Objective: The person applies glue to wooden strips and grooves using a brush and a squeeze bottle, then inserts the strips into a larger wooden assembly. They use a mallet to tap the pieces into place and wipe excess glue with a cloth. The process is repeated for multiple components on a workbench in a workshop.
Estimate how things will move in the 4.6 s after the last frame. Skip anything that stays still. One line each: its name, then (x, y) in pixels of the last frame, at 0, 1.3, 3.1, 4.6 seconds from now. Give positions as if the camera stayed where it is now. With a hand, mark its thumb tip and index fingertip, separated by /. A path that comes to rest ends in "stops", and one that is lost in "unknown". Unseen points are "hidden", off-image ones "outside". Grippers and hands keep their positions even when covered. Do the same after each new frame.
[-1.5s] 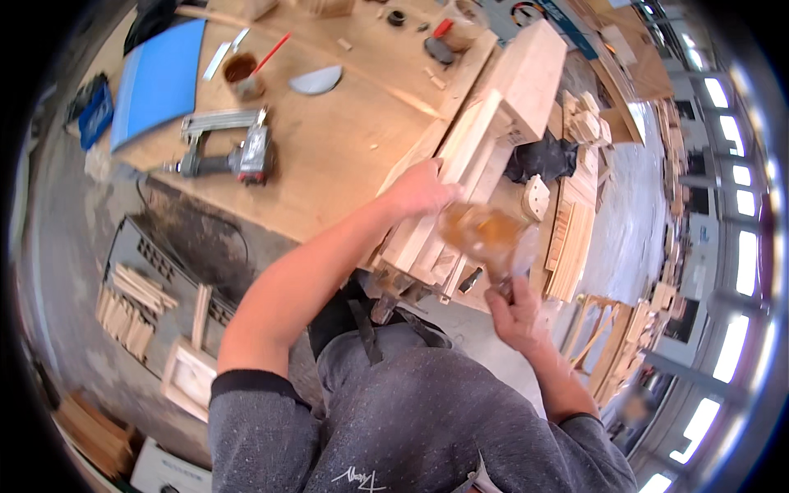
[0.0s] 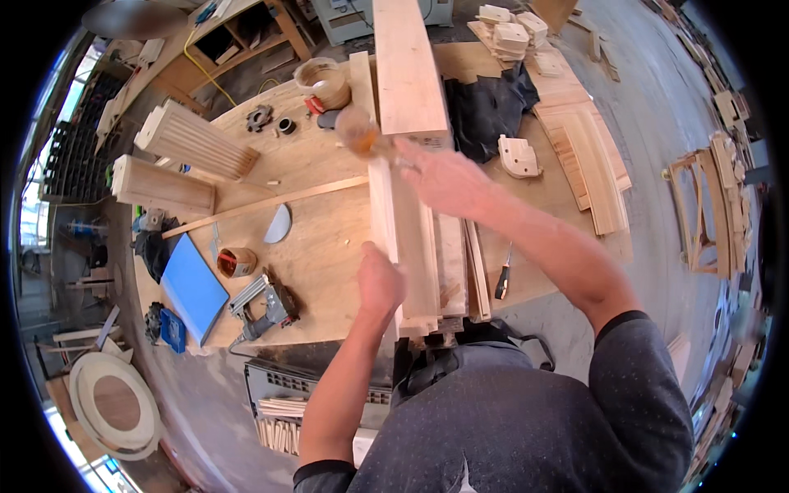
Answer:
wooden mallet: (374, 141) (418, 329) (554, 237) (554, 237)
open wooden drawer assembly: (413, 234) (406, 246) (390, 231) (398, 230)
left hand: (395, 262)/(376, 254) (404, 258)/(391, 239) (381, 237)/(368, 221) (386, 236)/(380, 219)
right hand: (407, 169)/(401, 133) (457, 340)/(442, 317) (411, 342)/(413, 346) (431, 339)/(434, 340)

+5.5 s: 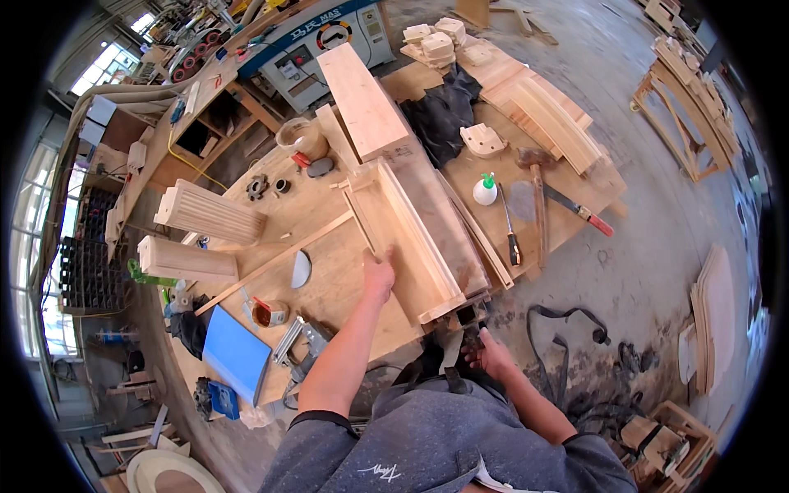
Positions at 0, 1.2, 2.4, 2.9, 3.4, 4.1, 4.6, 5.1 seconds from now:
open wooden drawer assembly: (402, 242) (430, 228) stops
left hand: (393, 246)/(379, 246) (469, 223)/(442, 215) stops
right hand: (481, 330)/(469, 339) (476, 336)/(468, 337) (467, 345)/(479, 329) (481, 331)/(469, 336) (479, 334)/(466, 341) (469, 332)/(467, 334) (458, 345)/(476, 331) (466, 342)/(470, 335)

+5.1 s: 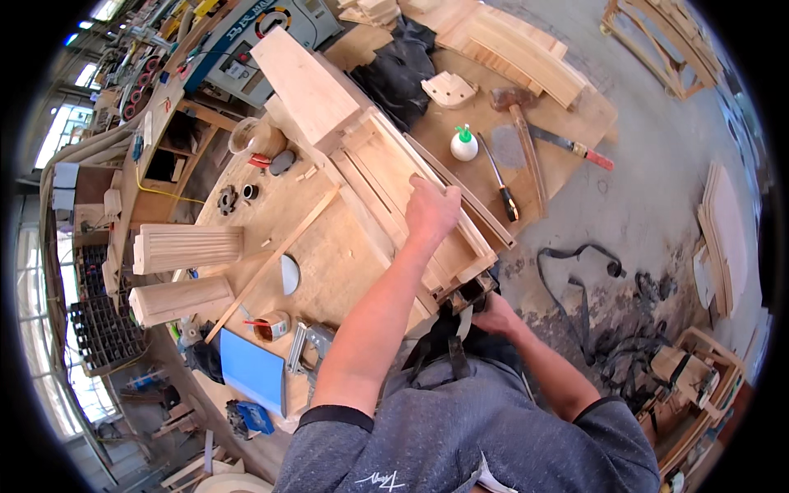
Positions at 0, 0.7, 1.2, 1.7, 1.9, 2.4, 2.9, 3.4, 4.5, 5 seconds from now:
metal clamp crank handle: (478, 303) (484, 309) (502, 284) (516, 238) (529, 225) (532, 210) (504, 269) (476, 327) hidden hidden
grooved wooden strip: hidden hidden (402, 428) (402, 428) (402, 428) (401, 426) (382, 460) (365, 402) (300, 389) (303, 381)
red-handled glue brush: (258, 323) (258, 323) (258, 323) (258, 323) (258, 323) (258, 323) (258, 323) (258, 323) (239, 319) (248, 295)
left hand: (450, 188)/(420, 188) (451, 191)/(420, 189) (457, 398)/(462, 394) (473, 412)/(474, 413) (444, 410)/(441, 414) (421, 410)/(419, 412) (399, 450)/(391, 439) (388, 411)/(380, 397) (305, 396)/(308, 373) (306, 384)/(313, 366)
right hand: (475, 312)/(478, 303) (477, 317)/(486, 318) (484, 284)/(492, 284) (496, 232)/(511, 241) (509, 220)/(519, 227) (522, 207)/(526, 213) (500, 261)/(506, 265) (475, 329)/(472, 323) (247, 325)/(249, 321) (238, 287)/(248, 288)

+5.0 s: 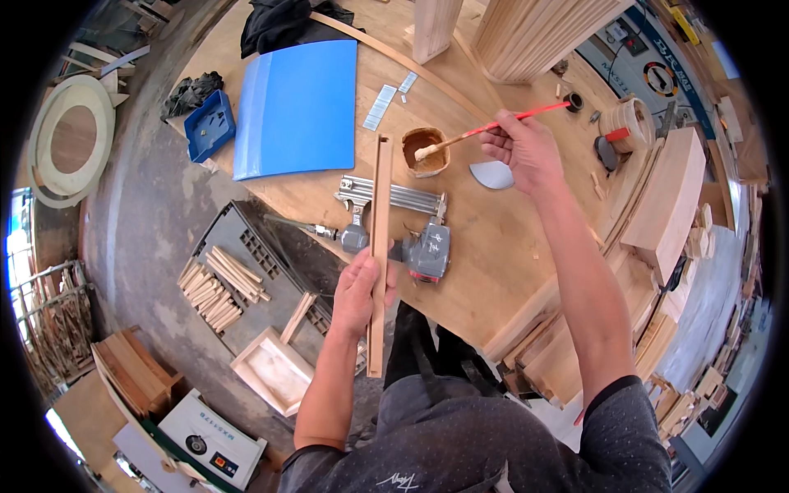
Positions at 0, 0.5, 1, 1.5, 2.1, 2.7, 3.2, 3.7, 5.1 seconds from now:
grooved wooden strip: (380, 253) (395, 249) (398, 255) (396, 259) (338, 240) (314, 236) (301, 232) (313, 222) (451, 250)
red-handled glue brush: (491, 127) (492, 118) (511, 121) (514, 148) (516, 196) (498, 275) (506, 280) (511, 308) (670, 328)
left hand: (372, 255)/(391, 244) (390, 257)/(408, 245) (397, 262)/(413, 254) (400, 266)/(409, 265) (321, 224)/(339, 229) (273, 217)/(295, 213) (276, 220)/(288, 216) (290, 209)/(305, 213) (496, 243)/(495, 241)
right hand: (501, 110)/(494, 121) (504, 102)/(496, 113) (510, 112)/(503, 116) (489, 150)/(484, 144) (552, 179)/(536, 177) (511, 264)/(514, 266) (472, 285)/(479, 284) (489, 314)/(488, 308) (671, 322)/(672, 320)

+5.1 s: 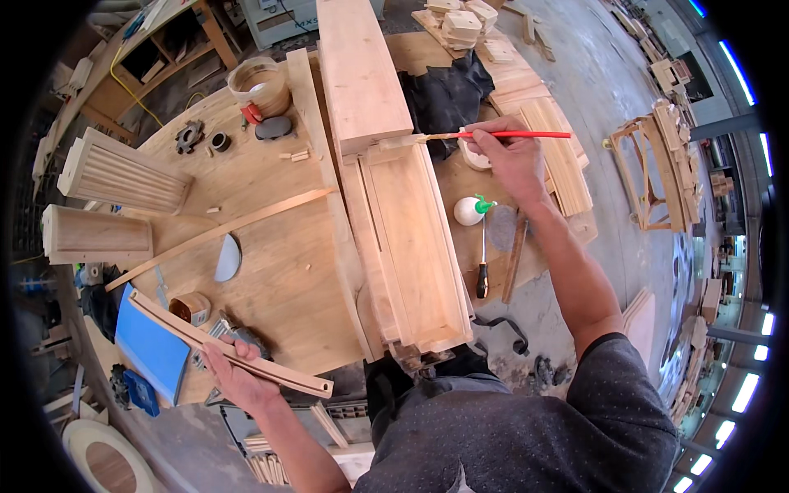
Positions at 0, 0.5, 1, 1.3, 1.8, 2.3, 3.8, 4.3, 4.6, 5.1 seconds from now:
grooved wooden strip: (226, 355) (230, 359) (227, 373) (221, 377) (241, 362) (240, 378) (223, 394) (212, 447) (211, 442) (253, 346)
red-handled glue brush: (491, 134) (494, 108) (473, 86) (527, 132) (556, 341) (544, 328) (520, 410) (184, 350) (180, 307) (183, 311)
left hand: (203, 347)/(211, 340) (210, 353)/(218, 345) (206, 365)/(218, 360) (197, 365)/(211, 359) (210, 346)/(222, 337) (211, 368)/(222, 355) (195, 385)/(211, 377) (204, 452)/(200, 434) (210, 451)/(208, 429) (287, 401)/(264, 380)
right hand: (477, 132)/(475, 129) (482, 101)/(483, 102) (464, 80)/(467, 79) (517, 119)/(514, 119) (551, 315)/(552, 317) (527, 303)/(529, 306) (515, 369)/(527, 376) (192, 331)/(197, 324) (187, 306)/(198, 296) (318, 338)/(324, 349)

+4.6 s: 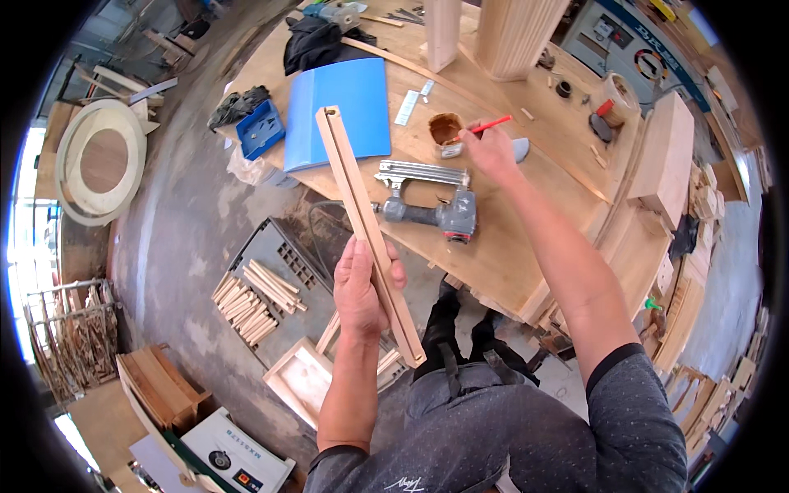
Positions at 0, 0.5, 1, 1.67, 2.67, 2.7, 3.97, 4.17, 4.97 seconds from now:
wooden mallet: (642, 335) (642, 335) (642, 335) (637, 327) (704, 283) (707, 278) (695, 289) (650, 346) (622, 365)
grooved wooden strip: (367, 234) (604, 226) (644, 316) (633, 283) (627, 285) (627, 285) (628, 297) stops
left hand: (358, 240)/(376, 222) (577, 279)/(579, 250) (660, 289)/(657, 276) (649, 270)/(644, 261) (642, 270)/(638, 264) (642, 270)/(638, 265) (645, 290)/(629, 282) (644, 301)/(623, 276) (645, 300)/(626, 270)
right hand: (462, 134)/(470, 139) (590, 266)/(571, 276) (653, 317)/(640, 313) (622, 336)/(630, 336) (688, 315)/(696, 299) (691, 310)/(700, 293) (680, 324)/(688, 300) (645, 373)/(653, 345) (624, 387)/(634, 359)

